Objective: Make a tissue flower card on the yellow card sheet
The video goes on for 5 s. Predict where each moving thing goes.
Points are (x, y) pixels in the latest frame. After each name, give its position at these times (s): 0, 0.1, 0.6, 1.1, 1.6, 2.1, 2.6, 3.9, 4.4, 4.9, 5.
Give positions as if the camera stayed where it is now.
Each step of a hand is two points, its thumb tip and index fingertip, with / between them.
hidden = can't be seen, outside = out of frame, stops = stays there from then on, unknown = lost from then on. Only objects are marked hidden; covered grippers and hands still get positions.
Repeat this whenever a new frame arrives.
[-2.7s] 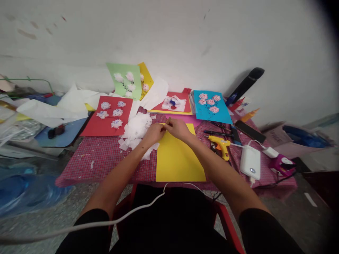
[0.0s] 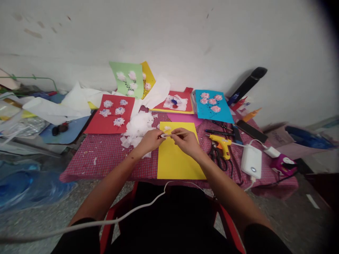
metal tweezers: (175, 135) (175, 133) (178, 125) (181, 126) (181, 125) (177, 126) (177, 124) (174, 120) stops
small white tissue piece: (163, 135) (165, 134) (168, 131) (168, 132) (168, 133) (168, 132) (169, 130) hidden (168, 129) stops
left hand: (165, 138)/(163, 140) (166, 137)/(163, 140) (169, 134)/(171, 133) (171, 135)/(173, 133) (171, 136)/(172, 132) (167, 134)/(169, 131) (168, 133)/(168, 134) (167, 130)/(169, 130) (164, 131)/(166, 127) stops
right hand: (172, 136)/(171, 136) (172, 134)/(171, 135) (176, 125)/(175, 129) (179, 126)/(178, 130) (178, 125)/(177, 130) (177, 124)/(175, 128) (174, 125)/(173, 128) (172, 122)/(171, 126) (172, 122)/(171, 126) (174, 123)/(173, 126) (174, 123)/(174, 126)

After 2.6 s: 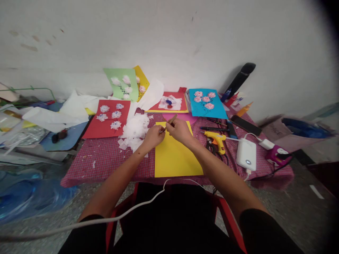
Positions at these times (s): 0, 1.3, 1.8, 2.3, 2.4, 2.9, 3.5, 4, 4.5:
left hand: (163, 133)/(164, 133) (163, 129)/(164, 130) (160, 131)/(162, 127) (160, 132)/(162, 128) (160, 132)/(162, 128) (160, 132)/(162, 129) stops

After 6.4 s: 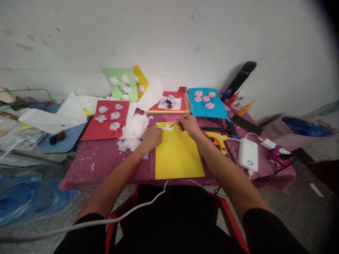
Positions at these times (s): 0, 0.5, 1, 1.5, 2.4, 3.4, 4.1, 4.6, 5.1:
metal tweezers: (180, 119) (173, 125) (172, 125) (174, 124) (178, 137) (179, 146) (179, 157) (179, 158) (180, 154)
small white tissue piece: (167, 128) (166, 130) (165, 130) (165, 130) (164, 145) (161, 154) (162, 158) (162, 161) (163, 156)
left hand: (160, 133)/(162, 133) (162, 133)/(163, 131) (162, 133)/(163, 130) (161, 132)/(163, 128) (165, 146)/(165, 147) (161, 156)/(163, 151) (163, 158)/(165, 157) (163, 161)/(163, 159) (164, 156)/(163, 155)
right hand: (178, 119)/(178, 122) (173, 123)/(172, 127) (172, 123)/(171, 127) (173, 122)/(172, 126) (174, 136)/(174, 139) (175, 144)/(175, 146) (175, 156)/(174, 156) (174, 159)/(173, 157) (221, 144)/(224, 146)

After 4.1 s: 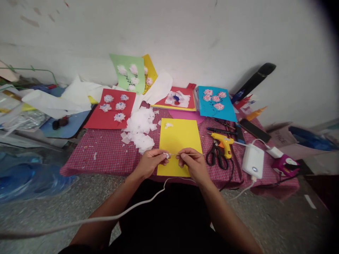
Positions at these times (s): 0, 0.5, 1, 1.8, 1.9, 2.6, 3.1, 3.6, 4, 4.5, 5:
yellow hot glue gun: (224, 142) (224, 142) (224, 141) (192, 126) (187, 125) (179, 125) stops
right hand: (181, 154)/(179, 154) (180, 157)/(178, 155) (227, 147)/(230, 149) (189, 131)/(195, 136) (183, 130)/(190, 135) (176, 131)/(181, 134) stops

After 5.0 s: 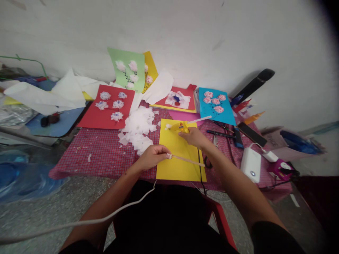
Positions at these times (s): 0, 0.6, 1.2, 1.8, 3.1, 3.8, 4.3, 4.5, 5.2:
metal tweezers: (188, 161) (187, 160) (188, 160) (187, 160) (188, 161) (187, 160) (188, 149) (193, 148) (182, 119)
yellow hot glue gun: (182, 127) (184, 126) (192, 126) (201, 130) (182, 126) (216, 135) (222, 141) (225, 143) (225, 143)
small white tissue piece: (169, 156) (169, 155) (169, 155) (169, 156) (169, 155) (169, 156) (170, 150) (174, 149) (171, 125)
left hand: (170, 156)/(170, 156) (170, 156)/(170, 156) (171, 156)/(170, 156) (171, 156)/(170, 155) (171, 157)/(171, 156) (171, 157)/(170, 156) (171, 150)/(170, 149) (176, 150)/(174, 148) (171, 127)/(172, 131)
right hand: (178, 133)/(183, 137) (180, 133)/(185, 137) (191, 128)/(192, 134) (199, 133)/(200, 137) (184, 131)/(186, 130) (213, 140)/(213, 141) unknown

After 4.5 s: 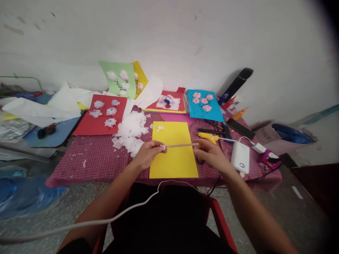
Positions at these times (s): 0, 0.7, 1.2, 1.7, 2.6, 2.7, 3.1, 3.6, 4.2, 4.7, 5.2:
metal tweezers: (181, 145) (170, 120) (170, 122) (169, 122) (170, 122) (170, 122) (170, 123) (172, 125) (173, 126) (163, 137) (155, 129)
small white tissue piece: (163, 147) (161, 126) (161, 129) (161, 129) hidden hidden hidden hidden (160, 129) (160, 129) hidden
left hand: (165, 148)/(164, 147) (162, 128)/(163, 132) (158, 128)/(162, 127) (157, 131)/(159, 130) (161, 128)/(161, 130) (161, 128)/(161, 130) (162, 128)/(159, 130) (160, 129)/(162, 129) (154, 126)/(157, 126) (139, 137)/(140, 137) (140, 133)/(143, 131)
right hand: (195, 149)/(194, 142) (167, 116)/(170, 121) (168, 118)/(170, 124) (167, 118)/(169, 123) (169, 119)/(169, 125) (169, 119)/(169, 125) (169, 119)/(170, 124) (172, 120)/(172, 124) (173, 123)/(173, 126) (157, 134)/(158, 137) (152, 129)/(152, 130)

